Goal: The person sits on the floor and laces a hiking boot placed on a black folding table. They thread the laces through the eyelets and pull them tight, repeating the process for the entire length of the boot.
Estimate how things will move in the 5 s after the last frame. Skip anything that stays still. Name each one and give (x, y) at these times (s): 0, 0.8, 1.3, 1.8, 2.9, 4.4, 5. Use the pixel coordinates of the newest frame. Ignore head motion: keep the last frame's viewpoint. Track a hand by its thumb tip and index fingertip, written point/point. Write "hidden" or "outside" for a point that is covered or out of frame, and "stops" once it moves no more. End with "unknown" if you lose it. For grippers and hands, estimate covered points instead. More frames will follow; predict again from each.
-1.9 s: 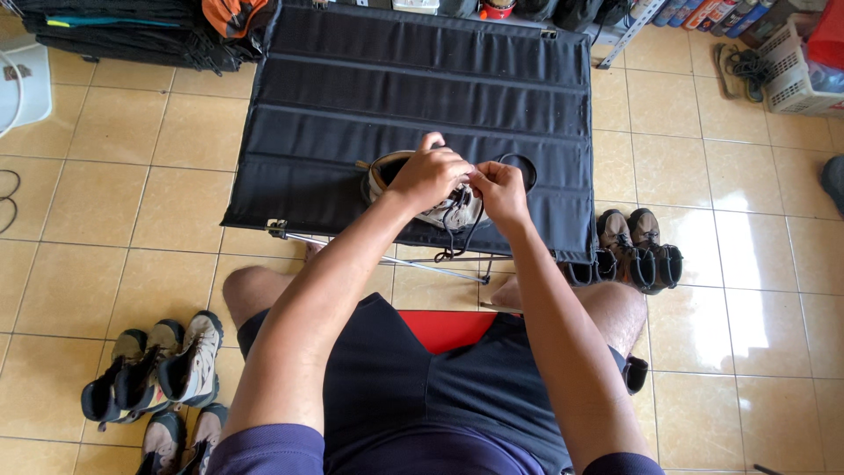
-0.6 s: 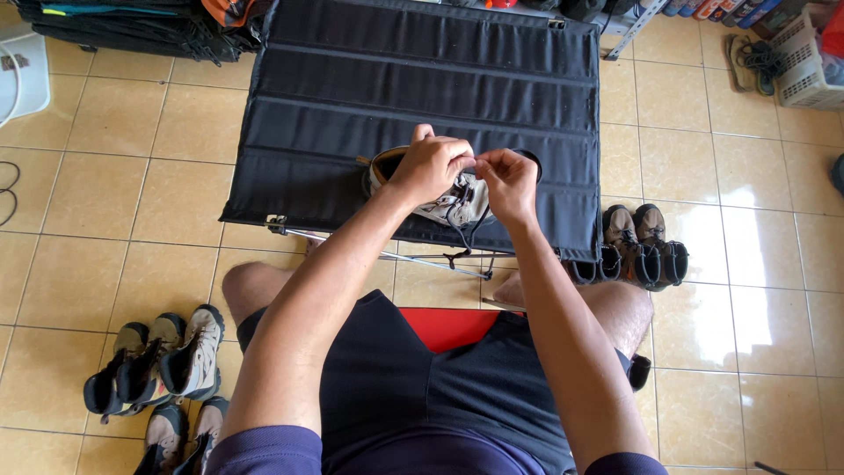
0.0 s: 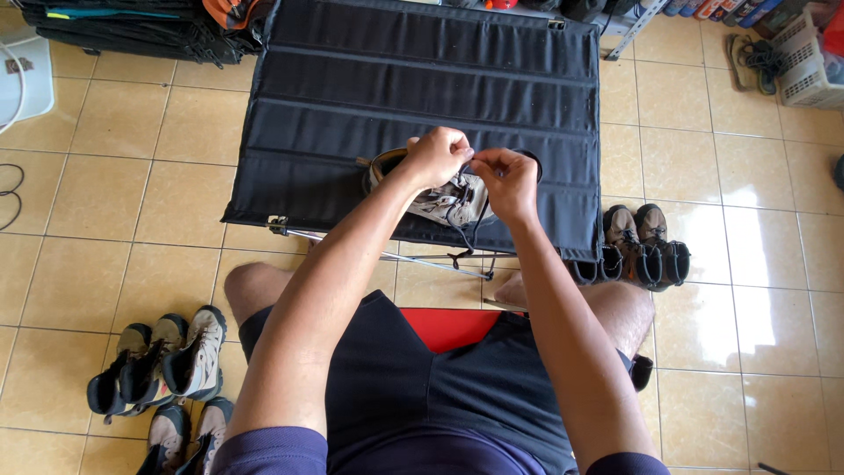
black shoelace: (470, 198) (467, 194) (468, 195) (468, 196) (476, 186) stops
left hand: (468, 153)/(469, 163) (464, 159)/(465, 166) (465, 156)/(463, 161) (461, 157)/(463, 162) (449, 167)/(452, 160) (446, 177)/(448, 173) (445, 176)/(447, 173)
right hand: (471, 164)/(473, 158) (472, 166)/(473, 158) (471, 161)/(470, 157) (467, 160)/(470, 154) (481, 165)/(479, 172) (459, 174)/(457, 177) (459, 180)/(461, 173)

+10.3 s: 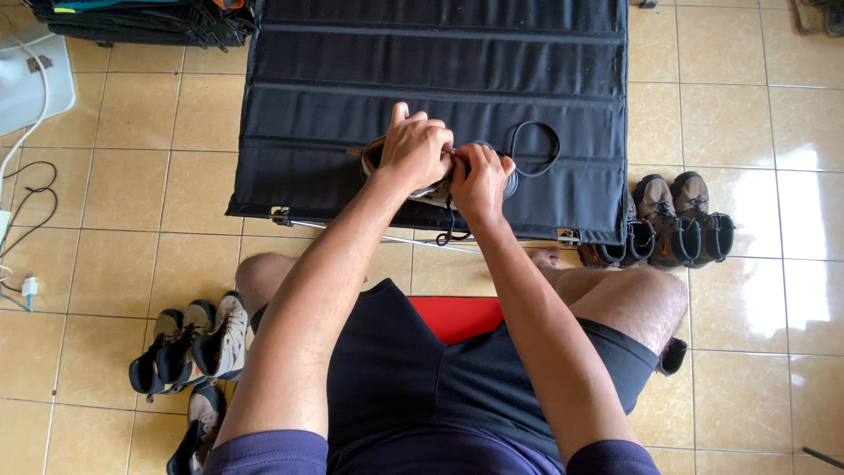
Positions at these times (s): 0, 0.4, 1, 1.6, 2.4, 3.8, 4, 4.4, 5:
tan hiking boot: (433, 177) (433, 178) (431, 176) (430, 177) (431, 177) (405, 165) (395, 159) (389, 159) (393, 165)
black shoelace: (489, 158) (489, 159) (492, 159) (492, 161) (492, 161) (532, 113) (516, 150) (487, 152) (497, 147)
left hand: (445, 154)/(445, 156) (443, 154)/(444, 159) (441, 152)/(441, 157) (441, 148)/(442, 155) (441, 152)/(442, 158) (371, 151)/(377, 160) (370, 148)/(373, 155) (375, 152)/(375, 150) (374, 158)/(372, 161)
right hand: (455, 159)/(458, 158) (457, 163)/(456, 160) (453, 163)/(455, 159) (451, 159)/(456, 158) (453, 165)/(455, 161) outside (712, 54)/(727, 28) (460, 133)/(453, 118) (491, 121)/(486, 129)

